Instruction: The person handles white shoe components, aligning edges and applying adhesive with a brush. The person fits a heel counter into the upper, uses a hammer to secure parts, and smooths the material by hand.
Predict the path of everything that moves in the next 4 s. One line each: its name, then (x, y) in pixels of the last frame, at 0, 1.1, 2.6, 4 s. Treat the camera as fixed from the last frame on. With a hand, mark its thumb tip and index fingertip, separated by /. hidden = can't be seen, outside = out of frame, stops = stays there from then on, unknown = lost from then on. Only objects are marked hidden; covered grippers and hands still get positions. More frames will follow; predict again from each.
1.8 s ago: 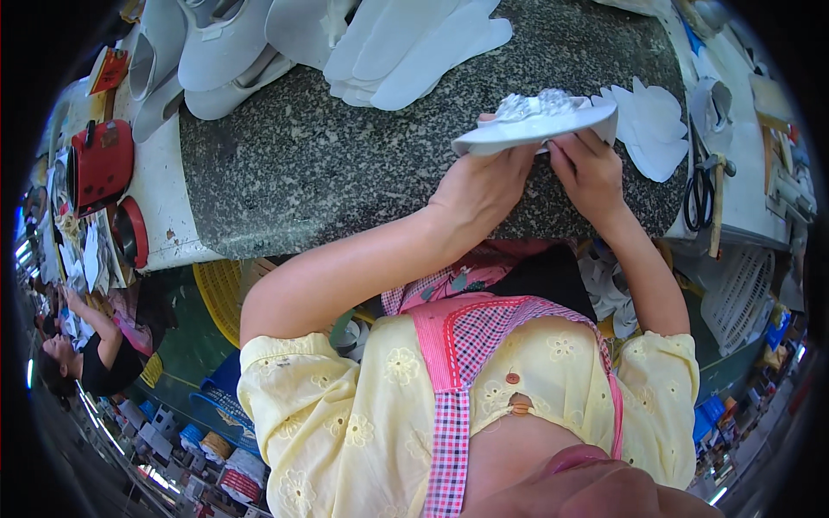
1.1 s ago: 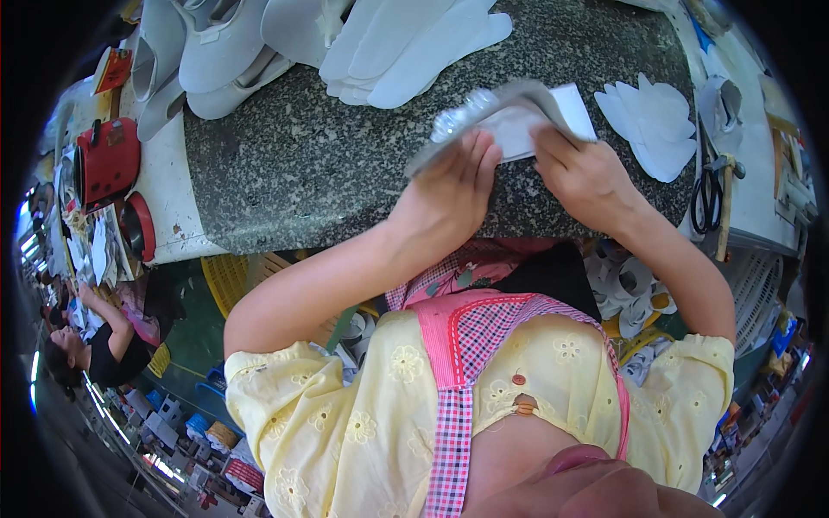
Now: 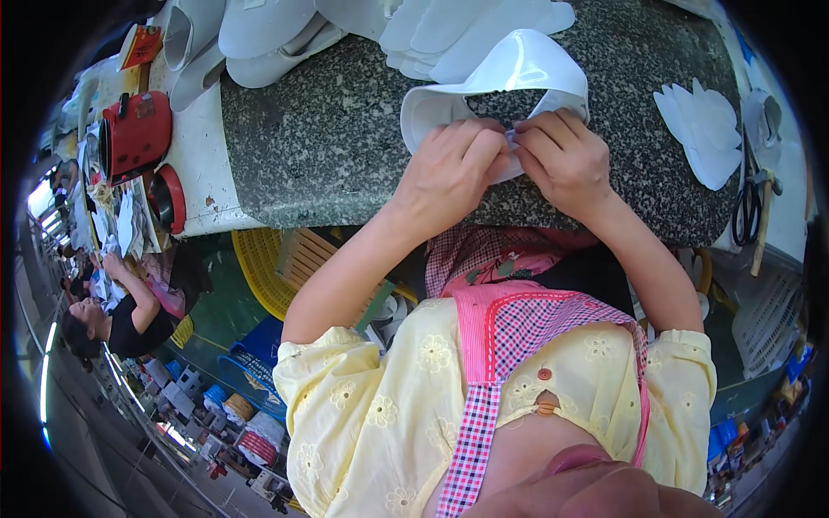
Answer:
white shoe upper with sparkly bow: (500, 93) (506, 122) (564, 108) (560, 106)
left hand: (493, 158)/(499, 142) (478, 208)/(490, 195) (508, 156)/(533, 138) (533, 131)/(533, 126)
right hand: (524, 150)/(527, 138) (555, 186)/(538, 164) (560, 179)/(566, 150) (523, 218)/(533, 165)

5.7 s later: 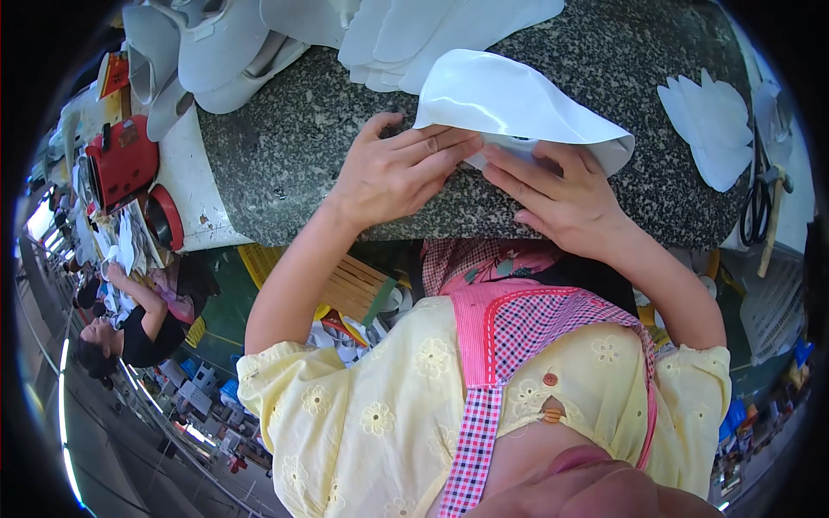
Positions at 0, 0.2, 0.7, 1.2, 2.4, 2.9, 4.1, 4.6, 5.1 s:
white shoe upper with sparkly bow: (521, 113) (519, 111) (526, 72) (569, 50) (628, 228) (602, 195) (693, 332) (680, 324) hidden
left hand: (442, 162)/(470, 140) (437, 165)/(474, 144) (452, 145)/(459, 135) (577, 172)/(598, 105) (636, 173)/(624, 136) (594, 88)/(572, 80) (690, 330)/(706, 299) (643, 277)/(652, 261) (652, 257)/(660, 240)
right hand: (531, 217)/(496, 174) (558, 236)/(532, 201) (624, 107)/(588, 88) (659, 120)/(627, 76) (710, 181)/(674, 185) (690, 233)/(658, 200) (709, 358)/(708, 335) (662, 321)/(671, 322) (652, 323)/(654, 321)

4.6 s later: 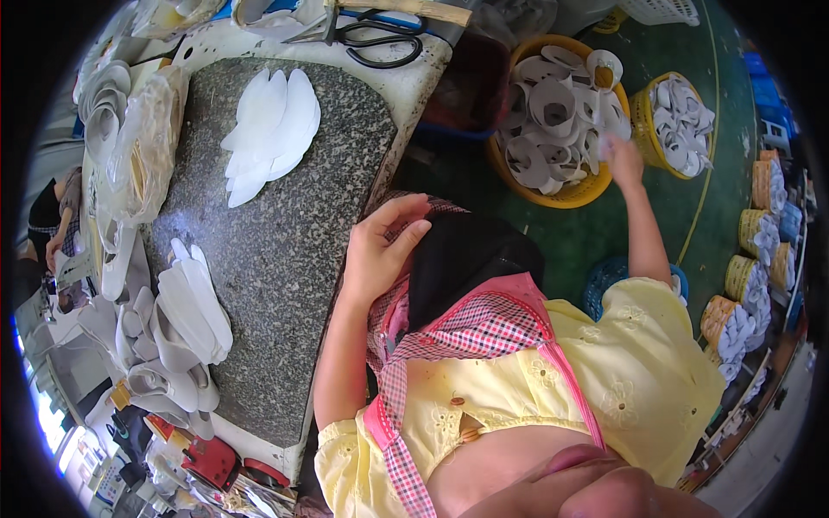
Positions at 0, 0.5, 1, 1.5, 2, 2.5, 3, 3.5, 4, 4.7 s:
plain white shoe upper: (278, 16) (278, 16) (265, 10) (196, 5) (168, 142) (220, 251) (166, 259) (146, 266) (153, 283) (207, 263)
plastic glue pot: hidden hidden (164, 25) (164, 25) (164, 25) (164, 25) (164, 25) (164, 25) (164, 25) (187, 5)
white cone-shaped cover: hidden hidden (160, 8) (160, 8) (160, 8) (160, 8) (160, 8) (160, 8) (160, 8) outside
left hand: (424, 224)/(421, 201) (376, 228)/(376, 205) (246, 291)/(242, 275) (246, 276)/(245, 259) (236, 288)/(204, 275) (199, 284)/(202, 265) (213, 299)/(201, 305) (224, 315)/(210, 322) (204, 289)/(189, 298) (132, 203)/(83, 200)
right hand: (600, 147)/(606, 133) (604, 157)/(605, 153) (215, 68)/(201, 49) (214, 4)/outside (191, 134)/(174, 136) (187, 252)/(201, 240) (209, 251)/(193, 265) (206, 248)/(188, 264) (214, 157)/(186, 154) outside

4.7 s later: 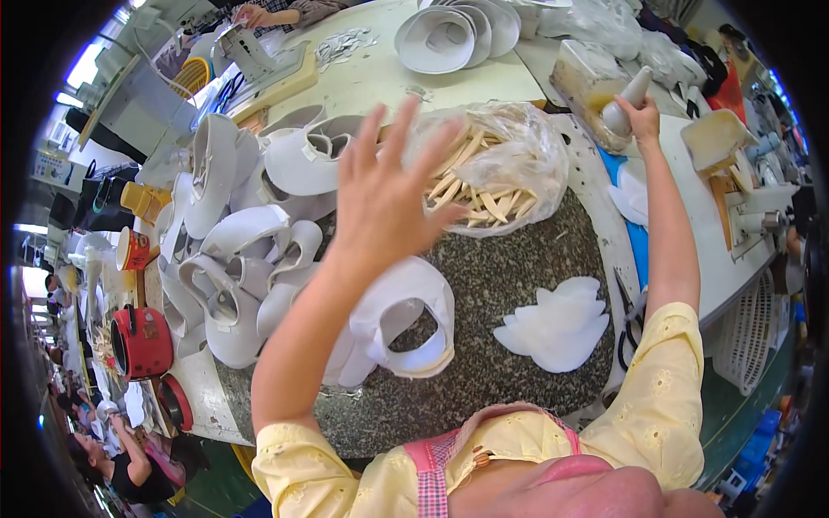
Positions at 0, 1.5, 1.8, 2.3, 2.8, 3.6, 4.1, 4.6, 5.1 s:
plain white shoe upper: (404, 317) (404, 317) (404, 317) (404, 317) (404, 317) (404, 317) (404, 317) (458, 307) (477, 302)
plastic bag of wooden sticks: (492, 168) (389, 144) (389, 157) stops
plastic glue pot: (589, 88) (514, 146) (541, 140) (525, 148) (516, 158) stops
white cone-shaped cover: (627, 104) (525, 121) (539, 153) (735, 193) (516, 54) (512, 110) stops
green glue brush: hidden hidden hidden (561, 187) (561, 187) (566, 161) (544, 174) (606, 185) (639, 254)
left hand: (447, 195)/(447, 114) (498, 108)/(509, 88) (516, 104)/(523, 95) (539, 89)/(528, 63) (472, 53)/(460, 48) (513, 119)/(505, 68) (429, 379)/(411, 364) (455, 340)/(455, 302) (476, 368)/(481, 295)
right hand: (613, 95)/(627, 91) (488, 138)/(508, 124) (493, 160)/(516, 143) (746, 176)/(754, 159) (496, 34)/(502, 16) (568, 170)/(556, 147) (549, 174)/(531, 160) (620, 186)/(607, 162) (683, 267)/(668, 220)

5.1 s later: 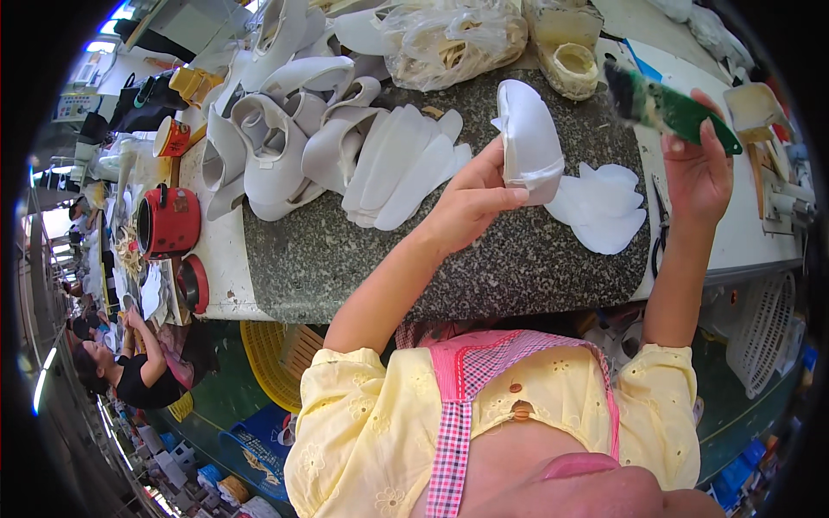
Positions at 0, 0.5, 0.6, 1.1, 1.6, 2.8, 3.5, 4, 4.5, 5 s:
plain white shoe upper: (528, 142) (503, 114) (485, 103) (461, 80) (456, 96) (496, 120) (486, 130) (491, 132) (497, 134) (515, 147)
green glue brush: (674, 111) (650, 98) (649, 108) (593, 92) (598, 88) (535, 151) (570, 172) (567, 135) (588, 208) (571, 147)
left hand: (528, 184)/(533, 134) (408, 146)/(504, 103) (452, 178)/(496, 106) (531, 198)/(496, 109) (478, 197)/(471, 112) (366, 126)/(508, 99) (364, 120)/(482, 93) unknown
right hand: (713, 131)/(694, 88) (648, 92)/(646, 84) (650, 101)/(645, 91) (599, 81)/(581, 68) (606, 81)/(585, 64) (566, 174)/(543, 165) (568, 162)/(555, 144) (569, 135)/(556, 119) (587, 204)/(577, 198) (589, 156)/(573, 142)

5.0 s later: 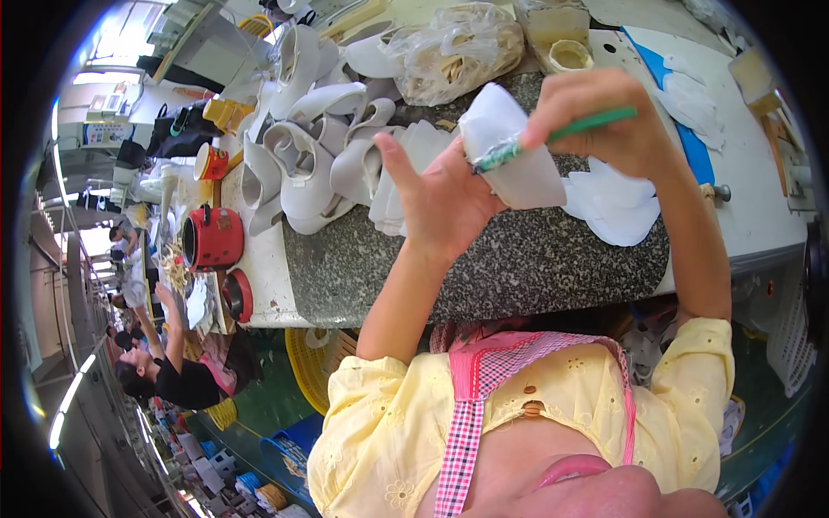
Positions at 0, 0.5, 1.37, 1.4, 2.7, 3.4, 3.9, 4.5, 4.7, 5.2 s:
plain white shoe upper: (510, 146) (517, 143) (511, 160) (507, 159) (502, 134) (529, 132) (522, 107) (519, 113) (518, 112) (530, 105)
green glue brush: (551, 136) (588, 107) (550, 117) (541, 132) (645, 103) (647, 65) (613, 128) (556, 122) (562, 123) (567, 128)
left hand: (371, 136)/(497, 117) (362, 150)/(500, 120) (374, 138)/(492, 127) (376, 137)/(496, 125) (460, 116)/(449, 107) (496, 130)/(474, 94) (512, 80)/(510, 43) (520, 44)/(528, 19) (518, 55)/(529, 22) (523, 91)/(532, 47)
right hand: (569, 141)/(548, 130) (592, 134)/(582, 129) (553, 139)/(540, 130) (539, 146)/(526, 139) (639, 101)/(630, 88) (641, 61)/(637, 53) (613, 129)/(603, 117) (559, 128)/(545, 115) (565, 130)/(552, 117) (565, 132)/(552, 120)

